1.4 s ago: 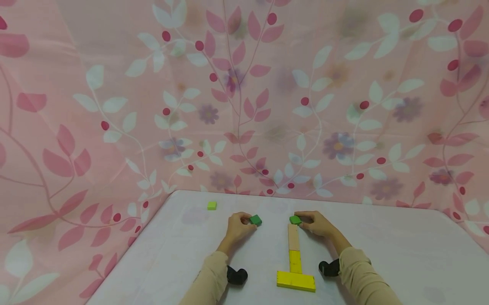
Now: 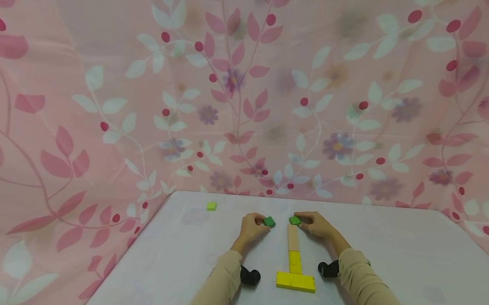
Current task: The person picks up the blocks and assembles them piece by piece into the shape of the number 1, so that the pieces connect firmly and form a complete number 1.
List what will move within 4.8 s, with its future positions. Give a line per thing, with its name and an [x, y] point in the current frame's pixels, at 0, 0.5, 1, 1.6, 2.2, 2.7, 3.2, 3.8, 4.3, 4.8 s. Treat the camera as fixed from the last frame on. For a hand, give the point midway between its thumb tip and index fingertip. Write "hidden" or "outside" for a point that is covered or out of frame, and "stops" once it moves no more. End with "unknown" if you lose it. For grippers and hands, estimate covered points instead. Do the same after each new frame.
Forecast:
dark green cube block: [270, 222] [275, 223] [281, 223] [283, 222] stops
left hand: [266, 226] [272, 226] [277, 225] [280, 224] [282, 225] [282, 224] [283, 224] [281, 224] [269, 222] [249, 222]

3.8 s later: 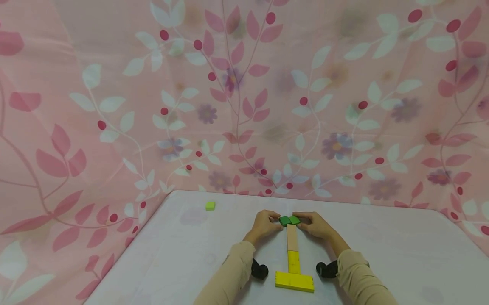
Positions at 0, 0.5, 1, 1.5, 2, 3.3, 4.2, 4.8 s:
left hand: [280, 224] [268, 222] [248, 222] [235, 219] [218, 214] [204, 205] [208, 211] [210, 213]

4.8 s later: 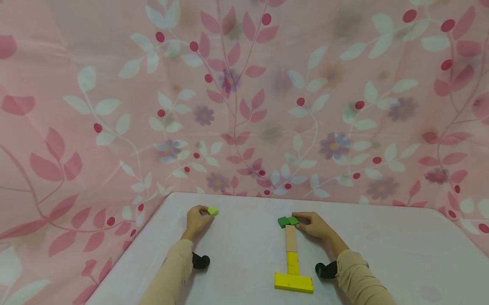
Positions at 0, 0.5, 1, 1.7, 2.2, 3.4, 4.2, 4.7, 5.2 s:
lime green cube block: [213, 211] [222, 213] [231, 214] [243, 217] [251, 219] [264, 222] [272, 223] stops
left hand: [208, 215] [219, 217] [227, 218] [239, 220] [247, 222] [261, 225] [269, 227] stops

